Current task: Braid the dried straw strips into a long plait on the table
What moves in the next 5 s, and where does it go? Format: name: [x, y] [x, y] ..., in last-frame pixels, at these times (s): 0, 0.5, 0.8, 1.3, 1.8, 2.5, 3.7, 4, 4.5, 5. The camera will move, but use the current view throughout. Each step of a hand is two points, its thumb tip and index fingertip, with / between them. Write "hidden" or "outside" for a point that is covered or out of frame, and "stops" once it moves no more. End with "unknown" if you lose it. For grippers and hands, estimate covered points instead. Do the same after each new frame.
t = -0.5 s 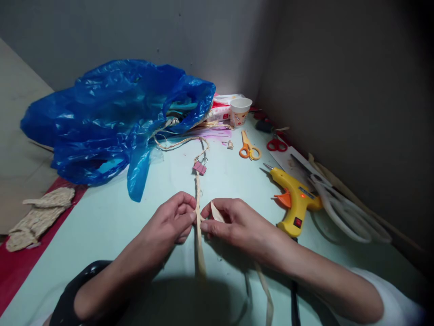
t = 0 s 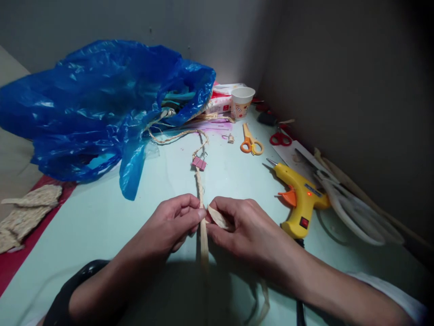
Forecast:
dried straw plait with loose strips: [202, 211] [202, 213] [202, 214] [200, 212] [200, 214] [202, 213] [199, 213] [197, 217] stops
left hand: [210, 209]/[202, 218] [211, 212]/[204, 221] [212, 212]/[204, 221] [207, 210]/[201, 219] [207, 211]/[201, 220] [210, 214]/[204, 217] [197, 219]/[199, 224] [193, 222]/[195, 233] [195, 249]/[206, 230] [200, 249]/[207, 237]
right hand: [209, 223]/[223, 232] [220, 214]/[233, 222] [220, 205]/[228, 215] [217, 207]/[219, 216] [212, 218]/[223, 231] [213, 213]/[212, 225] [207, 216]/[206, 229] [207, 218]/[208, 230] [203, 220]/[199, 232] [205, 216]/[198, 228]

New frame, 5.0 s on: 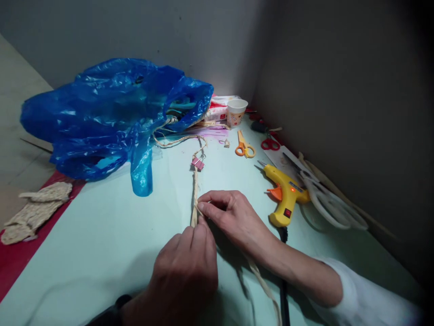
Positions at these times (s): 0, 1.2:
dried straw plait with loose strips: [195, 207] [205, 206]
left hand: [199, 233]/[205, 225] [208, 207]/[204, 216]
right hand: [203, 206]/[197, 216] [211, 204]/[211, 215]

